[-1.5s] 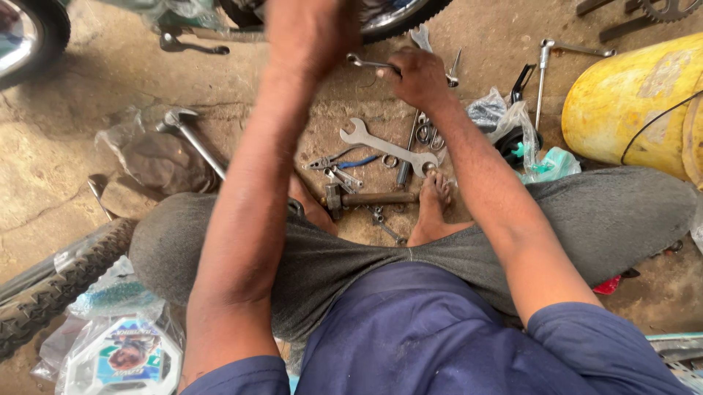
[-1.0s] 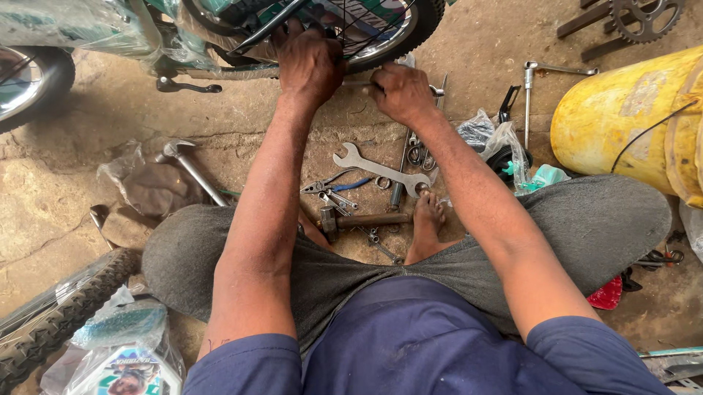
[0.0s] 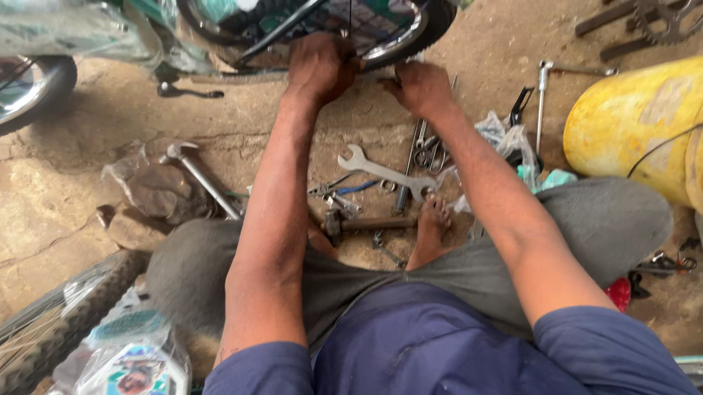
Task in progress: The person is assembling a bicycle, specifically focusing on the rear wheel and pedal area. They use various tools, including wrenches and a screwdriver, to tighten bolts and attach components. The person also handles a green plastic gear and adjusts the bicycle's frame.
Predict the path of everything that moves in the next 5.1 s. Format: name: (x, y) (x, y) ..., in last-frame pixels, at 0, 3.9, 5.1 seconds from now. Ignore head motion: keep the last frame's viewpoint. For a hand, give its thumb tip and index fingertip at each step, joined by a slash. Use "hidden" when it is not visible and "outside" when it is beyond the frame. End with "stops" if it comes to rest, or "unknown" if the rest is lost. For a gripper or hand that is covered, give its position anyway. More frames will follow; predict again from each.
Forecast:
small silver ring spanner: (379, 76) (383, 159) (383, 159)
black training wheel with green hub and bracket: hidden (332, 136) (320, 170)
left hand: (358, 59)/(352, 61) (316, 141)/(306, 131) (330, 157)/(324, 140)
right hand: (379, 89)/(400, 86) (317, 196)/(319, 188) (371, 124)/(368, 109)

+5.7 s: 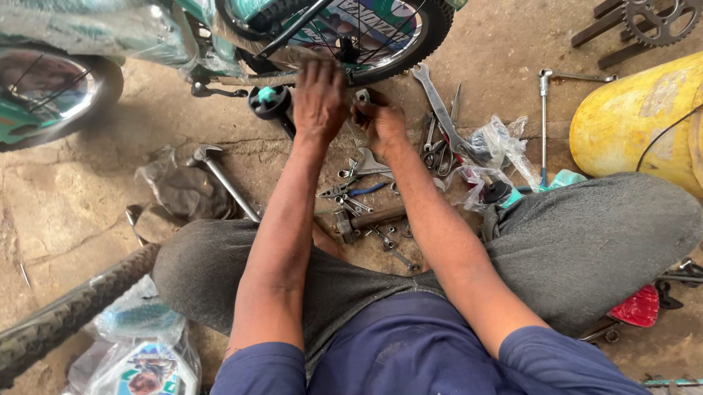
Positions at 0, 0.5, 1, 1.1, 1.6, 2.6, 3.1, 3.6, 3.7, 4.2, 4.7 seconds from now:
red screwdriver: (462, 168) (462, 168) (462, 168) (462, 168) (462, 168) (462, 168) (462, 168) (455, 160) (459, 158) outside outside
left hand: (335, 87)/(334, 62) (353, 56)/(355, 61) (360, 61)/(361, 64) (359, 61)/(358, 66) (366, 69)/(364, 68) unknown
right hand: (362, 100)/(362, 88) (347, 87)/(351, 79) (349, 82)/(356, 81) (349, 82)/(358, 78) (346, 72)/(359, 69) (370, 111)/(384, 102) (467, 146)/(471, 138) (445, 157)/(451, 153) (446, 154)/(450, 143) (632, 12)/outside outside

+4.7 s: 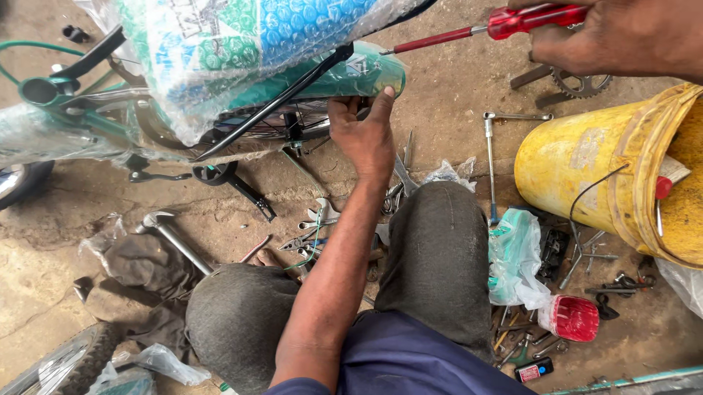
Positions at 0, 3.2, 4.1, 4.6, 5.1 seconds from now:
left hand: (386, 89)/(360, 82) (392, 94)/(389, 95) stops
right hand: (537, 36)/(529, 10) (557, 52)/(531, 20) unknown

